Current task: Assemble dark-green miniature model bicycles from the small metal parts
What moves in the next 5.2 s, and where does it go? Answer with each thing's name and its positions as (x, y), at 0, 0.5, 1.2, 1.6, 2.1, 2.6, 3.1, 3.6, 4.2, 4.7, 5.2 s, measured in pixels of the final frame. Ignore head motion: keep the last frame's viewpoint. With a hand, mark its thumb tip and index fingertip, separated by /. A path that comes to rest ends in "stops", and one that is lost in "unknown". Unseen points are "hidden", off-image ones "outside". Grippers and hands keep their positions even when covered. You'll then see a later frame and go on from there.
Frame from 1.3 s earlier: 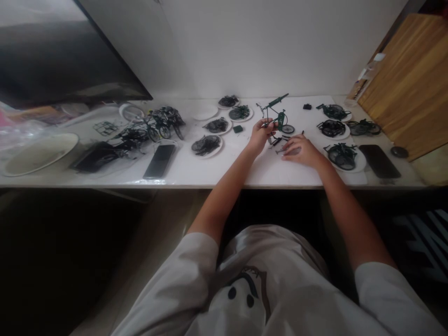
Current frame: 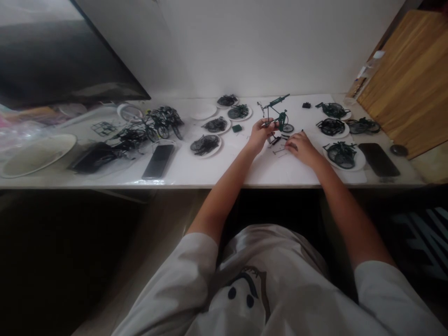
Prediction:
dark-green miniature bicycle frame: (276, 112) (276, 111) (282, 117) (282, 118) (283, 119) (284, 121) (283, 121) (284, 122) stops
left hand: (275, 123)/(272, 121) (276, 123)/(270, 121) (284, 129)/(277, 125) (285, 131)/(277, 126) (286, 133)/(276, 127) (287, 136)/(278, 129) (285, 133)/(276, 128) (286, 136)/(277, 130) (289, 143)/(277, 130) stops
right hand: (285, 147)/(284, 149) (293, 136)/(291, 139) (287, 139)/(286, 138) (287, 138)/(287, 138) (288, 138)/(289, 137) (289, 137)/(291, 137) (288, 138)/(289, 140) (288, 137)/(291, 140) (287, 138)/(290, 140) (293, 132)/(295, 138) (292, 133)/(294, 137)

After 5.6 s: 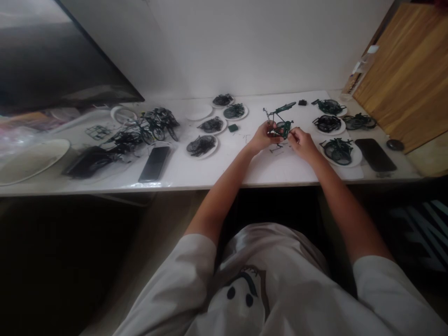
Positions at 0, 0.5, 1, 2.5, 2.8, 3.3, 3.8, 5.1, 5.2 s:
dark-green miniature bicycle frame: (281, 123) (281, 123) (282, 124) (282, 124) (280, 124) (260, 112) (253, 99) (244, 105) (245, 105)
left hand: (283, 141)/(273, 128) (284, 143)/(273, 129) (284, 143)/(274, 129) (283, 144)/(274, 129) (283, 142)/(272, 128) (270, 126)/(257, 118) (262, 110)/(251, 103) (254, 117)/(242, 111) (255, 118)/(242, 112)
right hand: (285, 134)/(289, 139) (284, 136)/(289, 140) (284, 137)/(288, 139) (284, 136)/(290, 140) (289, 130)/(292, 138) (302, 124)/(303, 131) (316, 120)/(310, 119) (272, 141)/(271, 138) (273, 141)/(272, 138)

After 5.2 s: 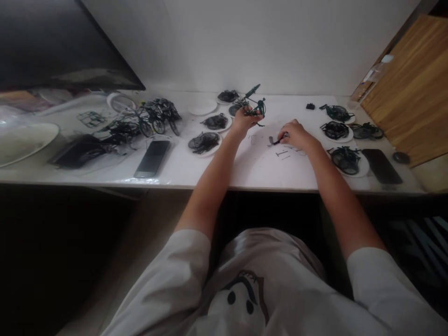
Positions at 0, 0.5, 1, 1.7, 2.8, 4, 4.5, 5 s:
dark-green miniature bicycle frame: (253, 105) (255, 106) (258, 107) (261, 107) (264, 110) stops
left hand: (262, 119)/(249, 111) (264, 121)/(251, 112) (266, 123)/(255, 113) (267, 124)/(256, 113) stops
right hand: (278, 143)/(277, 141) (277, 140)/(277, 138) (280, 140)/(280, 138) (287, 133)/(287, 132) (285, 124)/(290, 132) (293, 121)/(296, 125) (303, 110)/(294, 127) (299, 115)/(293, 127)

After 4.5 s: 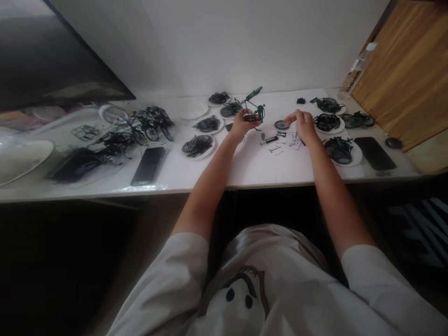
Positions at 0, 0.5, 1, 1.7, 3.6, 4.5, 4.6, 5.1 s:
right hand: (292, 104)/(285, 122) (289, 110)/(285, 122) (292, 122)/(285, 122) (292, 123)/(285, 123) (280, 136)/(280, 132) (285, 129)/(283, 127) (283, 129)/(282, 127) (284, 128)/(286, 129)

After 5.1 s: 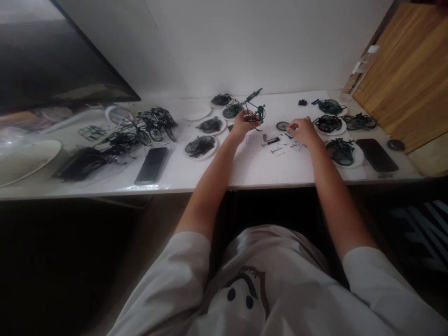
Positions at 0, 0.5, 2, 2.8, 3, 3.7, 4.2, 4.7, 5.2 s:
dark-green miniature bicycle frame: (253, 109) (246, 104) (249, 104) (255, 108) (258, 110) (262, 113) (265, 114) stops
left hand: (259, 125)/(250, 115) (254, 119)/(243, 111) (258, 120)/(246, 113) (262, 124)/(251, 115) (264, 127)/(254, 116) (268, 130)/(259, 118) (269, 131)/(261, 119) stops
right hand: (286, 129)/(287, 130) (288, 125)/(290, 127) (288, 146)/(287, 145) (280, 143)/(281, 143) (281, 137)/(280, 136) (275, 129)/(275, 127) (274, 131)/(272, 130) (273, 131)/(269, 131) (277, 129)/(271, 130)

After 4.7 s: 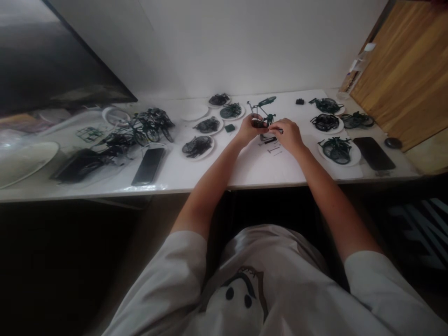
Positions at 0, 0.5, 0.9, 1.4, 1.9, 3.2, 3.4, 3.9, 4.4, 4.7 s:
right hand: (270, 131)/(266, 131) (274, 128)/(268, 129) (273, 126)/(268, 132) (273, 126)/(268, 129) (277, 126)/(271, 127) (273, 126)/(273, 129) stops

